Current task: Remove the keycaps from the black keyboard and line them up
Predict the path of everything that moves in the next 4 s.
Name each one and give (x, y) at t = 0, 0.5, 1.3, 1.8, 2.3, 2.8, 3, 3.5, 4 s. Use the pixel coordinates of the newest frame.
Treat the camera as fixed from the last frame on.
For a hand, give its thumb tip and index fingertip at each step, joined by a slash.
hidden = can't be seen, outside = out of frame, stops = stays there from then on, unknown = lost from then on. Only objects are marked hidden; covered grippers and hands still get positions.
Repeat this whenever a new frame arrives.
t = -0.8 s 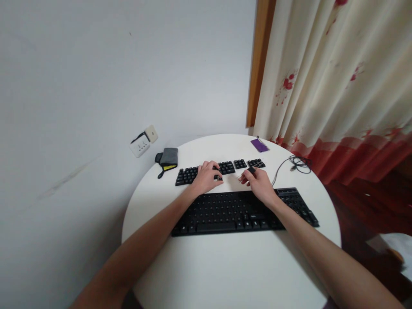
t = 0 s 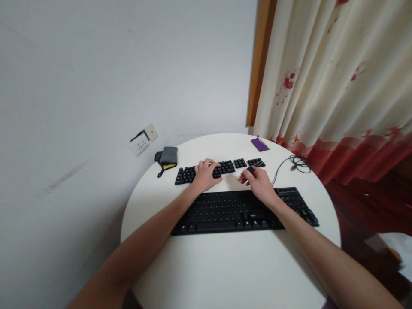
wire keycap puller with black handle: (251, 170) (251, 170) (247, 193) (246, 200) (249, 174) (246, 174) (246, 175) (254, 170) (254, 168)
small black keycap: hidden hidden (244, 211) (244, 212) (239, 185) (235, 184) (236, 186) (227, 175) (220, 175)
left hand: (221, 178)/(220, 167) (221, 178)/(219, 165) (232, 197)/(236, 192) (233, 200)/(239, 198) (236, 186)/(238, 184) (235, 187)/(239, 185) (237, 190)/(240, 187) (229, 178)/(227, 176) (226, 179)/(225, 170)
right hand: (244, 170)/(242, 177) (244, 170)/(242, 178) (245, 201)/(251, 209) (247, 210)/(247, 215) (241, 175)/(240, 183) (239, 174)/(238, 180) (239, 175)/(238, 181) (247, 168)/(245, 175) (248, 166)/(245, 173)

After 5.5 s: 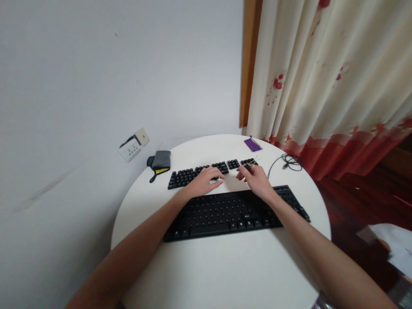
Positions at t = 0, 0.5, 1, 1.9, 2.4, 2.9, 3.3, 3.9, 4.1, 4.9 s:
wide black keycap: (247, 216) (247, 216) (248, 216) (248, 216) (250, 215) (238, 179) (228, 174) stops
left hand: (222, 182)/(226, 180) (253, 221)/(250, 216) (254, 220)/(250, 218) (256, 222)/(251, 216) (255, 219)/(251, 217) (237, 181)/(235, 179) (229, 175)/(227, 173) (228, 176)/(226, 174) (227, 176)/(225, 175) (200, 156)/(204, 158)

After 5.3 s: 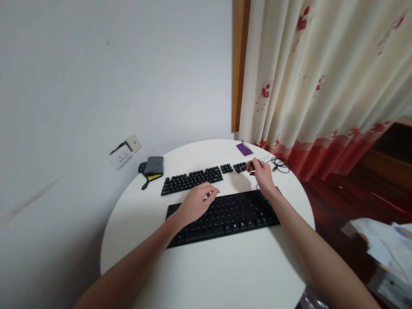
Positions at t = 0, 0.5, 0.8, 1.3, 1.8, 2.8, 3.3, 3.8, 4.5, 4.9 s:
wire keycap puller with black handle: (259, 163) (265, 167) (270, 195) (264, 198) (244, 188) (234, 191) (233, 195) (239, 182) (232, 172) (239, 165)
small black keycap: hidden hidden (263, 212) (262, 211) (235, 201) (226, 205) (223, 197) (230, 184) (230, 177) (230, 177)
left hand: (217, 192)/(221, 196) (227, 210)/(231, 214) (228, 210)/(231, 214) (229, 212)/(232, 217) (231, 212)/(229, 194) (227, 207)/(228, 205) (225, 205)/(221, 199) (218, 195)/(218, 194) (198, 186)/(212, 192) (198, 184)/(211, 191)
right hand: (253, 157)/(247, 164) (259, 168)/(260, 170) (266, 198)/(268, 200) (260, 198)/(263, 207) (240, 187)/(240, 195) (231, 191)/(227, 192) (230, 196)/(221, 194) (231, 186)/(230, 186) (232, 179)/(232, 178) (234, 170)/(234, 169)

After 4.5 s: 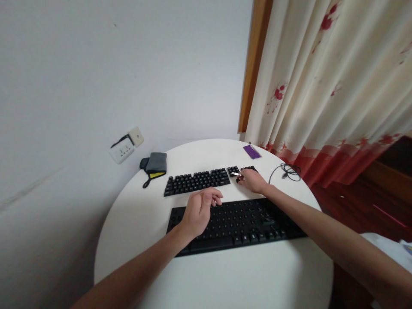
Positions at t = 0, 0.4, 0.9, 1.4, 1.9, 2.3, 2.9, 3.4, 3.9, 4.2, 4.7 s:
wire keycap puller with black handle: (240, 175) (249, 169) (239, 176) (246, 170) (302, 185) (304, 211) (299, 213) (307, 209) (240, 182) (241, 192) (239, 193)
small black keycap: hidden hidden hidden hidden hidden (288, 221) (289, 219) (288, 218) (224, 187) (224, 193) (223, 197)
left hand: (210, 192)/(223, 198) (210, 189)/(221, 197) (213, 188)/(222, 197) (213, 189)/(222, 199) (225, 198)/(229, 208) (230, 201)/(232, 213) (234, 207)/(235, 220) (235, 210)/(233, 224) (223, 191)/(224, 184) (226, 198)/(225, 191) (227, 202)/(224, 196)
right hand: (240, 183)/(239, 181) (243, 173)/(243, 173) (241, 183)/(237, 180) (241, 176)/(241, 171) (299, 185)/(288, 184) (297, 207)/(294, 211) (291, 212)/(290, 216) (297, 203)/(294, 212) (234, 180)/(230, 186) (234, 190)/(227, 190) (233, 190)/(226, 190)

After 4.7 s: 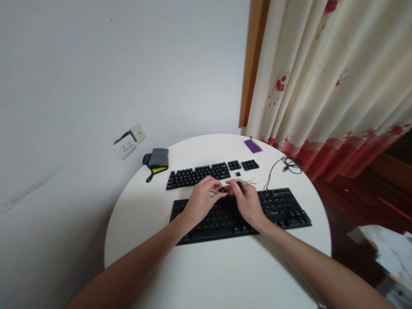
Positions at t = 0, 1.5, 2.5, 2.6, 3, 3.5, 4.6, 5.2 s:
wire keycap puller with black handle: (238, 185) (237, 191) (255, 169) (254, 169) (253, 169) (257, 168) (302, 206) (308, 196)
small black keycap: (223, 190) (225, 191) (249, 173) stops
left hand: (226, 195)/(224, 189) (228, 194)/(225, 188) (216, 183)/(218, 191) (216, 183)/(218, 191) (216, 183)/(217, 192) (215, 183)/(216, 192) (220, 187)/(220, 196) (221, 187)/(221, 196)
right hand: (232, 182)/(225, 183) (227, 195)/(225, 194) (252, 176)/(253, 175) (252, 176)/(253, 175) (250, 175)/(252, 175) (251, 173)/(255, 174) (293, 203)/(291, 210) (297, 190)/(293, 201)

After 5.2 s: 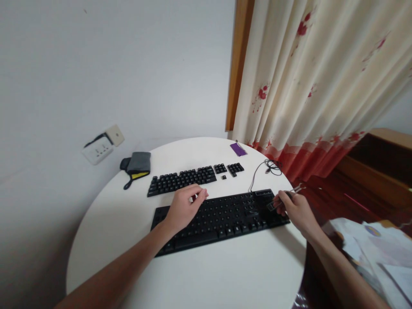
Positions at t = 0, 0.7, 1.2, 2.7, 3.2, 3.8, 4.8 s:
wire keycap puller with black handle: (286, 196) (221, 188) (224, 189) (245, 173) (245, 174) (250, 171) (253, 173)
small black keycap: (271, 207) (205, 190) (209, 197) (240, 176) (238, 177) (244, 177) (245, 178)
left hand: (206, 191)/(206, 200) (208, 194)/(209, 189) (212, 200)/(212, 195) (203, 187)/(207, 199) stops
right hand: (277, 190)/(274, 201) (214, 185)/(207, 190) (216, 185)/(212, 189) (242, 179)/(241, 175) (239, 180)/(240, 176) (245, 178)/(245, 177) (247, 180)/(247, 177)

